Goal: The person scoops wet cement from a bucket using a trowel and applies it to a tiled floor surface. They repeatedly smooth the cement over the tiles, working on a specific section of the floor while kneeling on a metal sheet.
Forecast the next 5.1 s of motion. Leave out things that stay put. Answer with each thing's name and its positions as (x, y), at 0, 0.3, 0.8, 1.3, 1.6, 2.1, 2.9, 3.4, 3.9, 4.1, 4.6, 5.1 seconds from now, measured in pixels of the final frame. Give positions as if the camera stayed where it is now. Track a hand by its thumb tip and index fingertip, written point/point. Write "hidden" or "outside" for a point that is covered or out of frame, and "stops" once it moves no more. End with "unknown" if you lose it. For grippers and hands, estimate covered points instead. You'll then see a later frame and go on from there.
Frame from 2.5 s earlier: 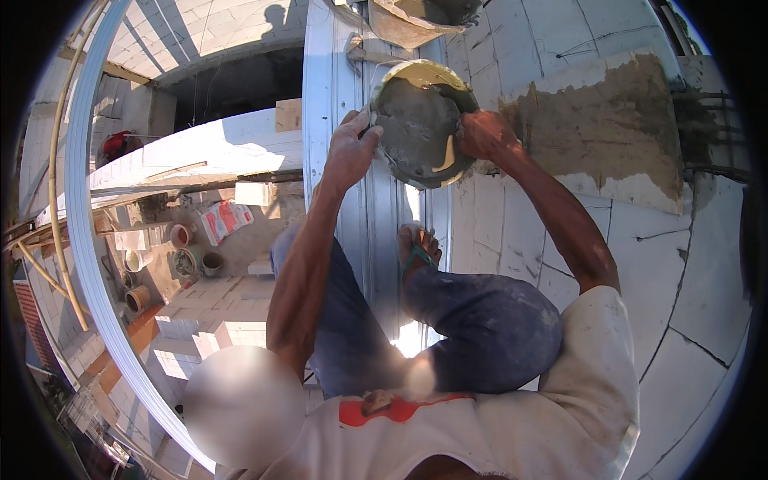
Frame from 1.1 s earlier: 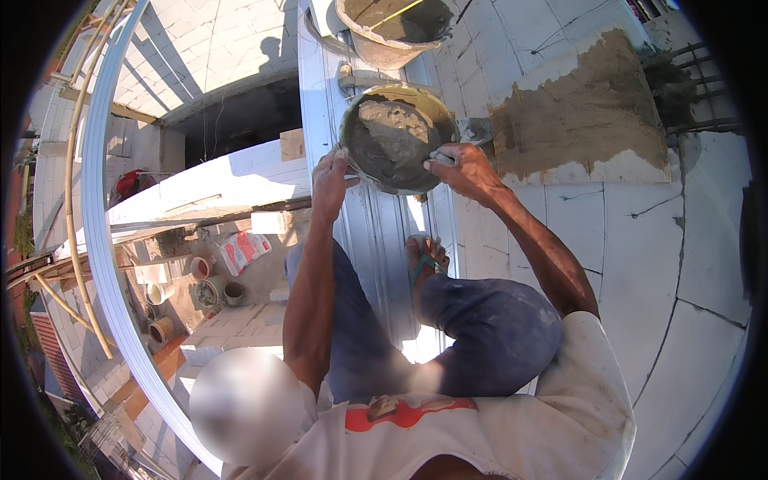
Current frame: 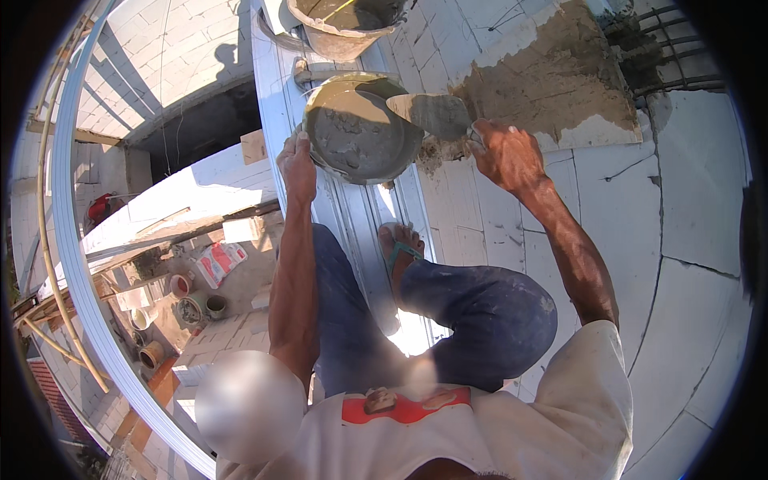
olive green cement bucket: (361, 128) (376, 134) (377, 135) (378, 132) (364, 130) (362, 132) (375, 131) (378, 133) (370, 129) (360, 133) (365, 131) (367, 130)
wooden-handled trowel: (454, 125) (420, 119) (400, 158) (394, 159) (385, 148) (514, 87) (425, 115) (389, 148) (385, 149) (385, 143) (575, 79) (500, 91)
left hand: (301, 136)/(305, 125) (330, 136)/(329, 124) (331, 137)/(329, 122) (332, 136)/(330, 124) (308, 141)/(309, 129) (299, 144)/(308, 134) (320, 133)/(323, 122) (327, 134)/(328, 121) (312, 136)/(316, 127) (299, 144)/(307, 135) (301, 145)/(310, 134) (308, 139)/(313, 128)
right hand: (475, 143)/(484, 134) (432, 131)/(433, 132) (412, 170)/(417, 160) (401, 174)/(407, 162) (398, 162)/(405, 152) (549, 97)/(544, 120) (440, 128)/(440, 120) (399, 158)/(400, 149) (397, 163)/(401, 155) (400, 163)/(404, 155) (604, 101)/(594, 118) (511, 117)/(518, 109)

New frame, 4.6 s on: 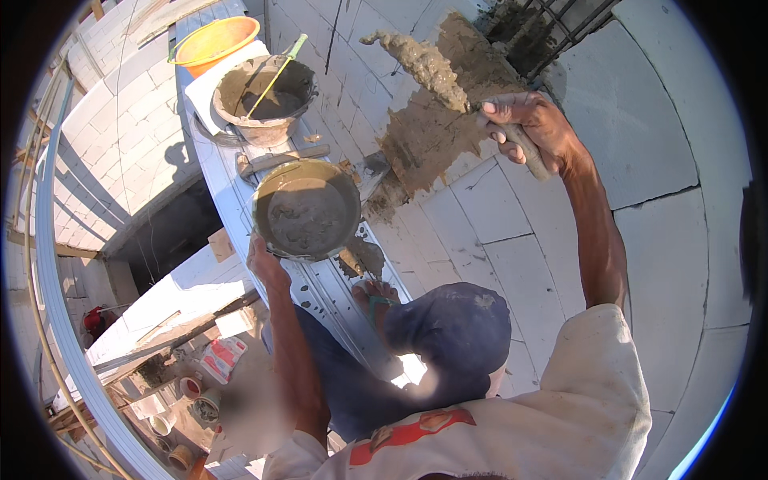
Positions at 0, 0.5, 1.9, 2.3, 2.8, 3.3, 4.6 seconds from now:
wooden-handled trowel: (457, 101) (404, 137) (333, 226) (327, 215) (494, 82) (378, 172) (347, 230)
left hand: (256, 236)/(261, 224) (260, 230)/(262, 218) (269, 228)/(270, 217) (254, 235)/(261, 227) (251, 235)/(261, 226) (271, 225)/(272, 213) (279, 226)/(277, 214)
right hand: (488, 108)/(487, 127) (419, 157)/(426, 146) (348, 235)/(351, 226) (343, 228)/(346, 220) (518, 90)/(507, 111) (403, 182)/(404, 167) (360, 239)/(359, 231)

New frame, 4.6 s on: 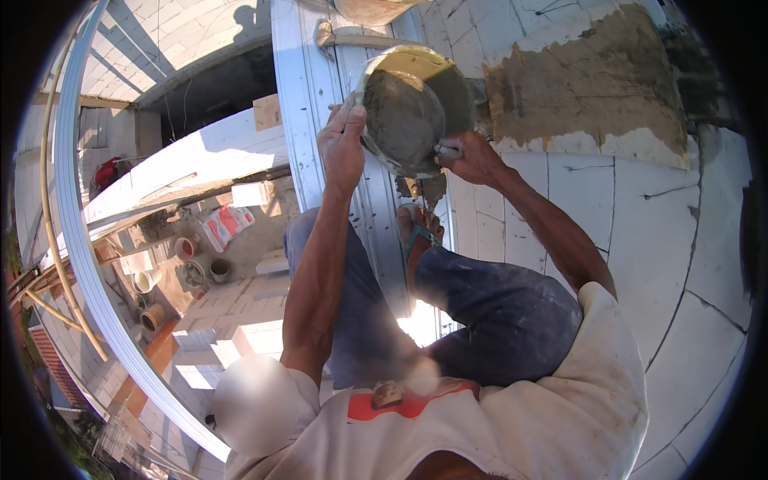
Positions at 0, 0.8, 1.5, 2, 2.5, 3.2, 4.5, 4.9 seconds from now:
olive green cement bucket: (415, 110) (386, 108) (387, 105) (411, 109) (418, 112) (390, 109) (409, 110) (421, 114)
wooden-handled trowel: (432, 145) (423, 115) (685, 110) (454, 98) (424, 135) (445, 113) (441, 121) (433, 146)
left hand: (360, 109)/(361, 95) (314, 118)/(321, 110) (316, 114)/(326, 105) (355, 110)/(355, 97) (368, 113)/(364, 98) (320, 117)/(333, 109) (356, 108)/(361, 95) (372, 113)/(374, 98)
right hand: (442, 162)/(443, 153) (440, 143)/(444, 131) (696, 129)/(674, 130) (468, 110)/(466, 99) (435, 151)/(434, 140) (466, 146)/(471, 140) (458, 133)/(454, 122) (445, 160)/(438, 146)

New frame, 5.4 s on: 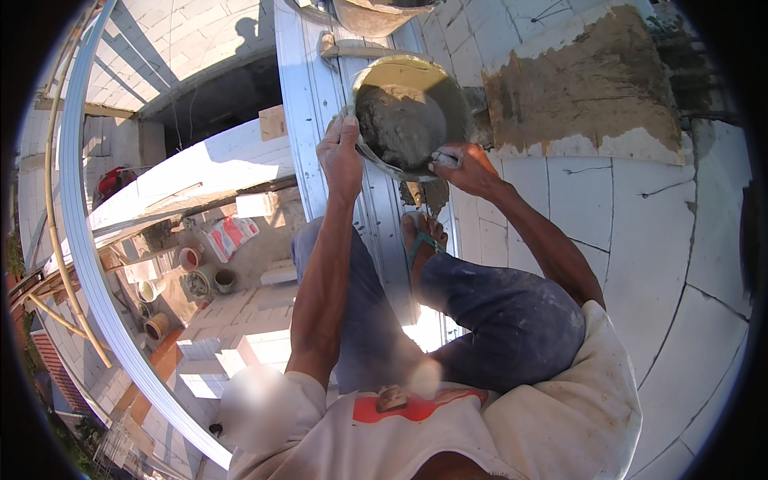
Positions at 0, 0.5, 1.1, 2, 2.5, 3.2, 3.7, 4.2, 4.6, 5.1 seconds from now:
olive green cement bucket: (410, 116) (391, 118) (392, 114) (426, 128) (403, 115) (399, 116) (396, 112) (421, 126) (422, 124) (401, 116)
wooden-handled trowel: (425, 150) (445, 120) (672, 105) (431, 157) (420, 146) (634, 95) (593, 80) (450, 121) (431, 150) (423, 141)
left hand: (350, 119)/(351, 108) (322, 127)/(330, 117) (326, 122)/(335, 110) (383, 124)/(386, 108) (342, 119)/(345, 108) (329, 123)/(340, 112) (332, 119)/(340, 107) (377, 124)/(378, 106) (373, 122)/(374, 107) (341, 120)/(348, 110)
right hand: (434, 167)/(438, 158) (469, 150)/(473, 151) (684, 121)/(659, 120) (439, 171)/(439, 158) (431, 166)/(433, 155) (664, 128)/(643, 132) (600, 110)/(587, 115) (460, 136)/(455, 125) (441, 164)/(437, 154) (435, 162)/(438, 152)

